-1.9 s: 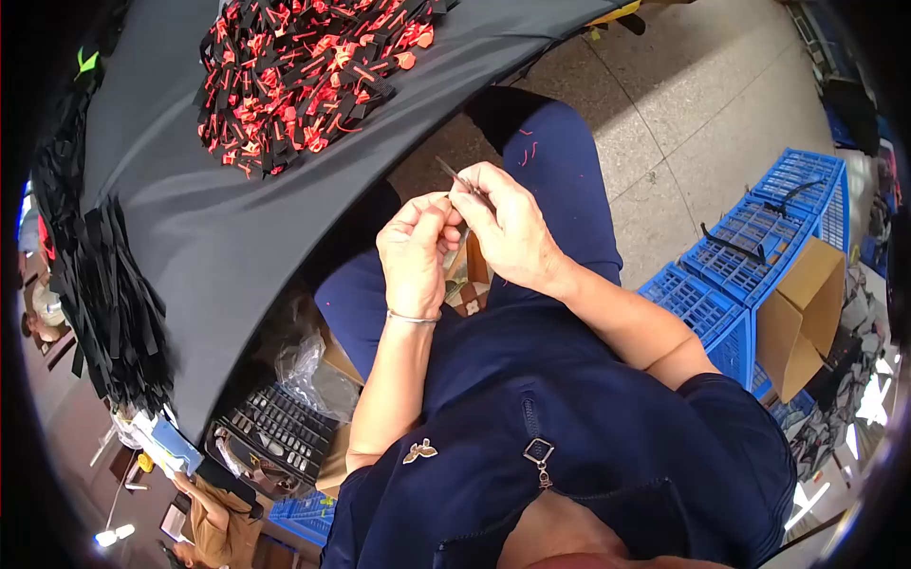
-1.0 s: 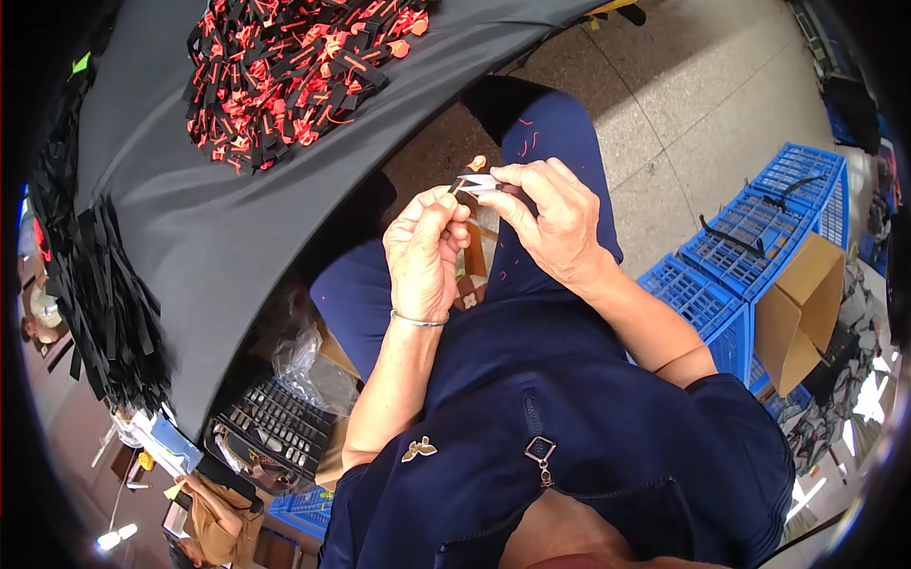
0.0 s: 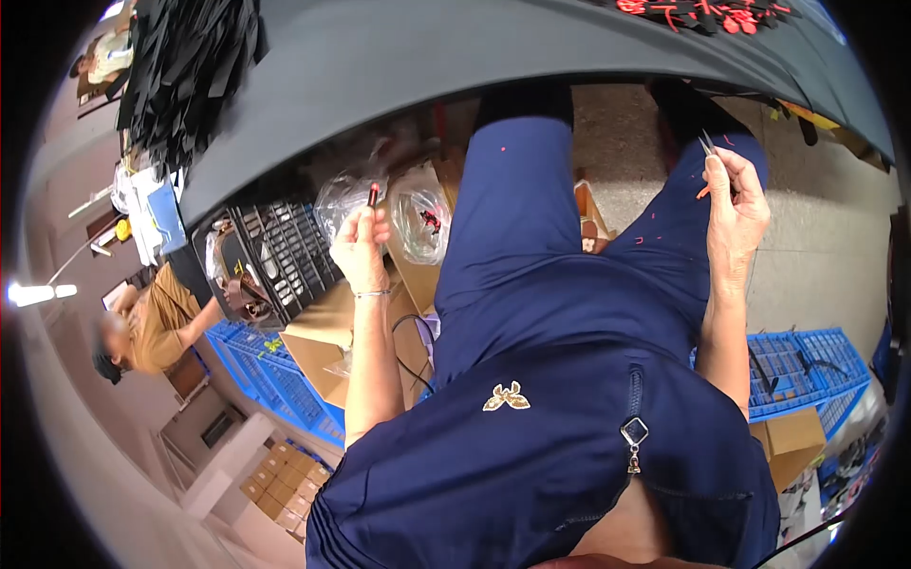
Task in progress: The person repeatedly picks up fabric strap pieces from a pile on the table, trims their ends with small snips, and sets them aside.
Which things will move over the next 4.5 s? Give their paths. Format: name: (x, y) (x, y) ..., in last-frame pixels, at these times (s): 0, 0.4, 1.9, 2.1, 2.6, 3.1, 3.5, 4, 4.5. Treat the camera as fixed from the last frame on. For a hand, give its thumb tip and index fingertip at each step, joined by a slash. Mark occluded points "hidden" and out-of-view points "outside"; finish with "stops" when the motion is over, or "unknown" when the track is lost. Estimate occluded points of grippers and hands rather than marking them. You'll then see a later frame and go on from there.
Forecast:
small metal thread snips: (713, 156) (708, 143) (746, 159) (738, 172) (749, 185) (737, 187) (731, 182) (729, 182) (734, 191)
black strap with orange slider: hidden hidden (675, 106) (708, 158) (698, 165) (703, 163) (701, 161) (705, 165) (706, 191)
left hand: (366, 210)/(368, 204) (373, 238)/(362, 229) (661, 115)/(658, 103) (685, 159)/(711, 153) (688, 164)/(688, 163) (695, 165)/(696, 164) (692, 163)/(694, 163) (697, 164)/(699, 162) (708, 201)/(712, 179)
right hand: (709, 158)/(710, 150) (704, 156)/(706, 146) (728, 157)/(748, 141) (720, 163)/(725, 147) (730, 182)/(745, 166) (727, 193)/(751, 189) (718, 189)/(739, 184) (721, 183)/(739, 181) (721, 178)/(716, 190)

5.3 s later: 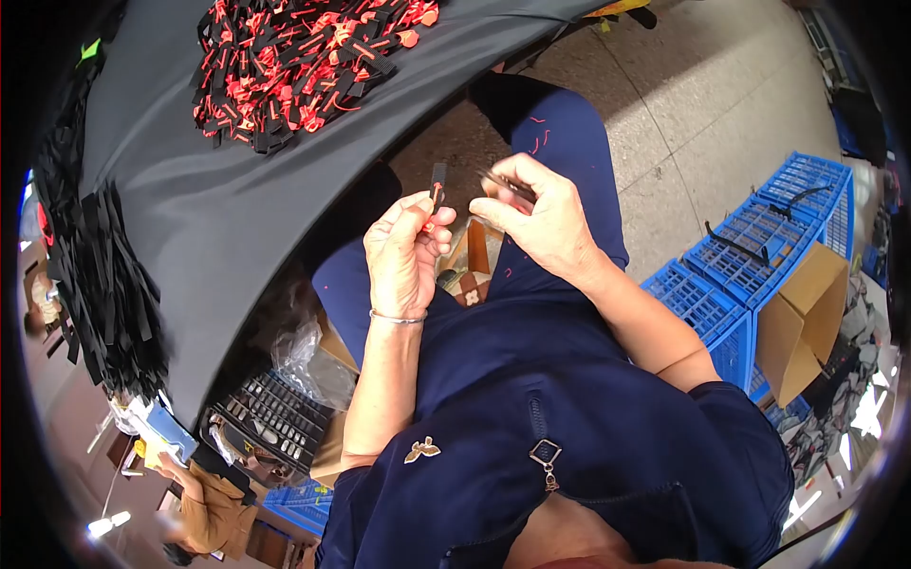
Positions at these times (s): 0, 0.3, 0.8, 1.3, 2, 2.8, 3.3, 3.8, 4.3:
small metal thread snips: (510, 186) (481, 191) (459, 203) (483, 185) (481, 187) (484, 185) (484, 190) (489, 198) (490, 196)
black strap with orange slider: (437, 191) (436, 202) (442, 211) (436, 196) (448, 202) (447, 202) (447, 202) (447, 207) (454, 211)
right hand: (476, 204)/(489, 186) (484, 204)/(472, 170) (465, 200)/(460, 183) (482, 196)/(491, 171) (475, 192)/(491, 181) (480, 198)/(495, 180) (480, 197)/(494, 183) stops

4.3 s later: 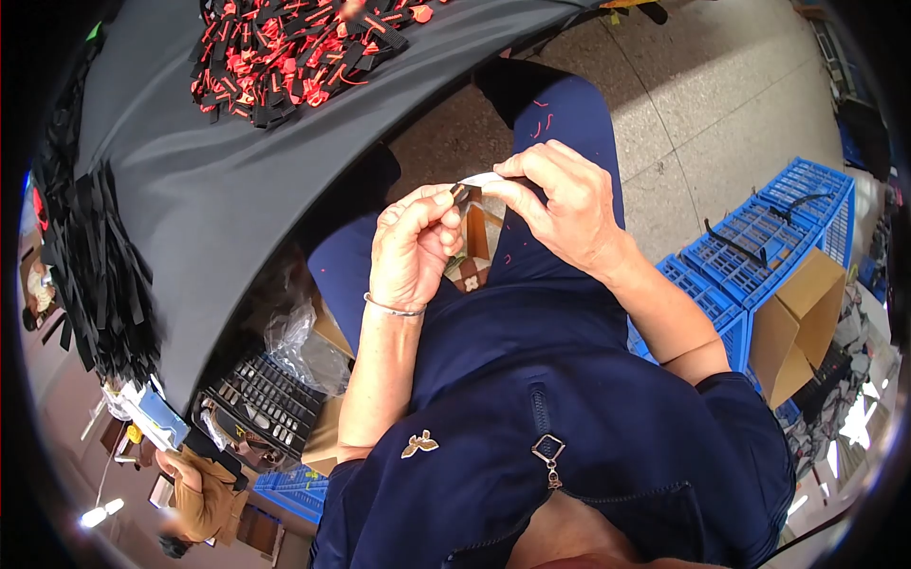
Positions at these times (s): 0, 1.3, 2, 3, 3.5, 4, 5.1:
small metal thread snips: (500, 179) (464, 173) (509, 163) (504, 148) (480, 176) (497, 163) (517, 157)
black strap with orange slider: hidden hidden hidden (178, 119) (435, 136) (474, 148) (472, 144)
left hand: (437, 197)/(453, 190) (301, 364)/(288, 361) (218, 122)/(212, 96) (173, 140)/(182, 130) (428, 175)/(427, 161) (456, 178)/(469, 168) (453, 170)/(464, 156)
right hand: (500, 188)/(509, 172) (466, 186)/(467, 172) (497, 172)/(502, 159) (491, 154)/(493, 140) (445, 182)/(465, 151) (476, 172)/(487, 158) (506, 168)/(526, 152)

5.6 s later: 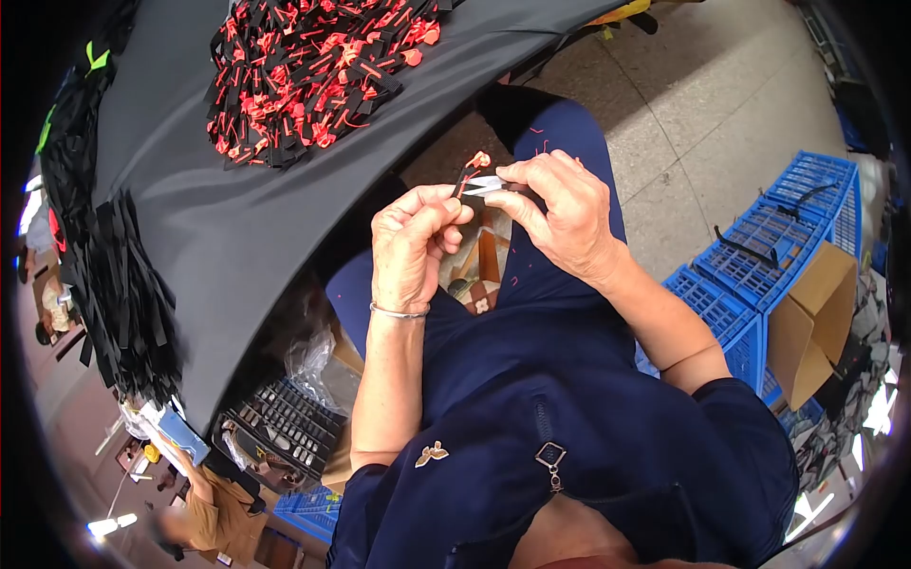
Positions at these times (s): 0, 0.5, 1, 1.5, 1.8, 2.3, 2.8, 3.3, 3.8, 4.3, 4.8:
small metal thread snips: (503, 185) (498, 184) (495, 172) (510, 167) (503, 200) (508, 180) (475, 208) (466, 213) (500, 190) (473, 197) (489, 207)
black strap with orange slider: (464, 178) (470, 182) (478, 197) (469, 186) (474, 180) (442, 194) (329, 373) hidden hidden hidden hidden
black strap with orange slider: hidden hidden hidden hidden hidden hidden hidden hidden (235, 156) (357, 193) (450, 198)
left hand: (448, 203)/(452, 191) (451, 201)/(457, 190) (467, 213)/(464, 202) (452, 212)/(459, 202) (462, 212)/(468, 204) (430, 222)/(436, 215) (332, 384)/(331, 380) (256, 347)/(237, 336) (225, 173)/(223, 160) (335, 231)/(350, 208) (432, 229)/(443, 209)
right hand: (494, 197)/(512, 179) (494, 189)/(507, 180) (470, 179)/(477, 173) (491, 180)/(499, 155) (505, 204)/(516, 186) (505, 191)/(512, 179) (473, 219)/(473, 203) (453, 219)/(455, 205) (488, 196)/(489, 183) (453, 213)/(459, 188) (484, 219)/(493, 195)

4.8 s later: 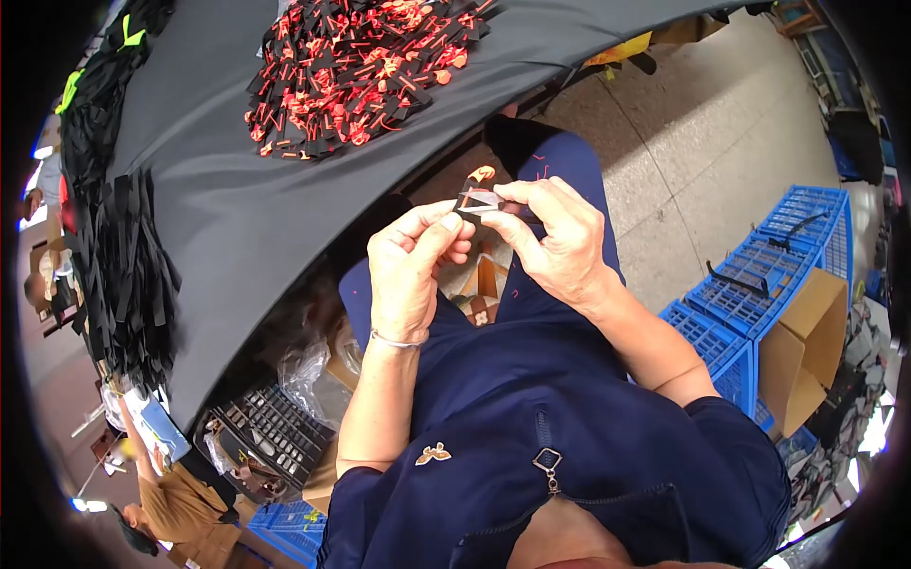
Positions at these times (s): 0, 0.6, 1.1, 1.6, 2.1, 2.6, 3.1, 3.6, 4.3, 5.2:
small metal thread snips: (501, 202) (496, 196) (497, 179) (499, 190) (498, 208) (482, 200) (473, 193) (494, 188) (501, 183) (447, 151)
black strap with orange slider: (468, 193) (467, 194) (478, 205) (468, 191) (477, 197) (339, 290) hidden hidden hidden hidden
black strap with orange slider: hidden hidden hidden hidden hidden hidden hidden (277, 154) (267, 147) (396, 157)
left hand: (452, 217)/(461, 204) (449, 208)/(458, 203) (464, 221)/(464, 206) (452, 216)/(460, 211) (466, 217)/(471, 216) (337, 313)/(336, 303) (331, 398)/(317, 394) (254, 182)/(252, 159) (242, 153)/(241, 148) (381, 171)/(366, 159)
right hand: (496, 213)/(506, 191) (491, 199)/(503, 191) (477, 189)/(477, 179) (492, 203)/(504, 186) (500, 212)/(511, 204) (475, 209)/(478, 195) (473, 204)/(476, 193) (481, 197)/(483, 184) (487, 188)/(491, 178) (416, 162)/(419, 151)

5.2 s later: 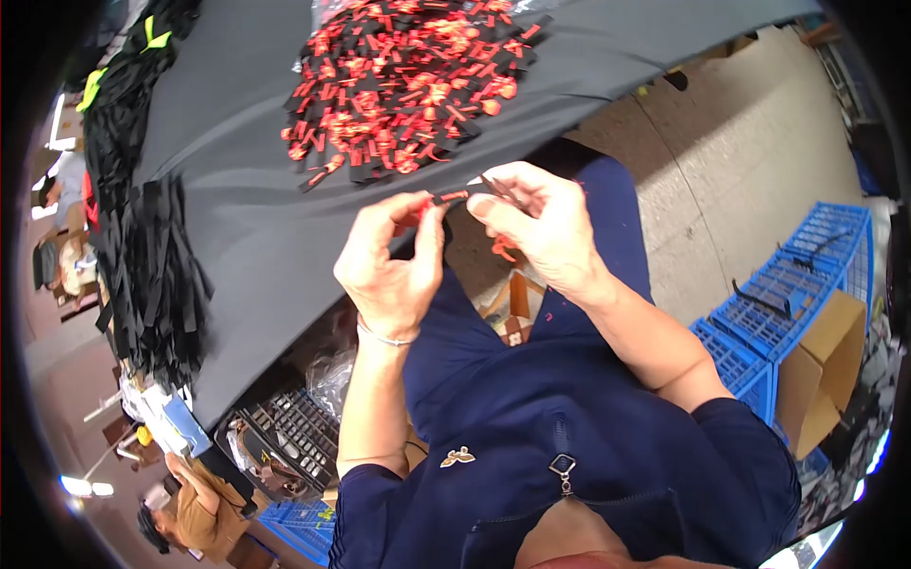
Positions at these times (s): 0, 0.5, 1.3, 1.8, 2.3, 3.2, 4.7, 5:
small metal thread snips: (501, 193) (563, 212) (575, 217) (563, 219) (537, 243) (554, 232) (518, 245) (514, 235)
black strap with orange slider: (450, 196) (505, 231) (531, 236) (535, 247) (536, 253) (520, 228) (355, 395) hidden
left hand: (433, 208)/(419, 196) (502, 240)/(500, 229) (525, 252)/(522, 236) (537, 264)/(533, 247) (541, 265)/(537, 252) (528, 251)/(523, 231) (357, 401)/(356, 397) (328, 396)/(310, 391)
right hand: (471, 204)/(473, 192) (536, 224)/(548, 205) (550, 223)/(560, 223) (545, 224)/(542, 230) (547, 242)/(541, 233) (550, 241)/(560, 229) (502, 259)/(499, 257) (498, 251)/(501, 257)

